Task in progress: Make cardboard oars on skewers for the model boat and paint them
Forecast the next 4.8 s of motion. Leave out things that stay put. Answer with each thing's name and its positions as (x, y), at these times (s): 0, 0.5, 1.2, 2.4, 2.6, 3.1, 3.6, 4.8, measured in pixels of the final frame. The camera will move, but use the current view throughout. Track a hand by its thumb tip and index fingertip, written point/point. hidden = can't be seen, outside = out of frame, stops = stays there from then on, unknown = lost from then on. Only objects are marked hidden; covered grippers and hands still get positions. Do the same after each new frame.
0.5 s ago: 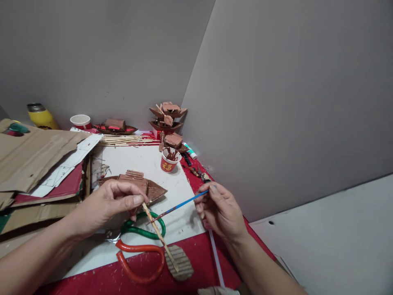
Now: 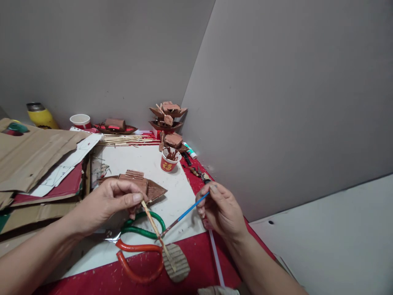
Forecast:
cardboard oar on a skewer: (165, 246) (164, 248) (153, 247) (160, 250) (159, 249) (151, 248) (152, 245) (142, 247)
blue paintbrush: (185, 214) (186, 219) (183, 208) (179, 201) (181, 219) (180, 219) (181, 218) (177, 195)
left hand: (146, 198)/(145, 207) (146, 198)/(145, 208) (147, 192)/(138, 205) (150, 195)/(140, 214) (149, 196)/(138, 215) (149, 194)/(135, 211) (148, 188)/(135, 205) (142, 187)/(132, 202)
right hand: (210, 186)/(203, 195) (210, 185)/(203, 195) (210, 188)/(201, 194) (214, 188)/(204, 192) (210, 191)/(202, 199) (213, 196)/(203, 201) (211, 196)/(201, 201) (201, 184)/(192, 189)

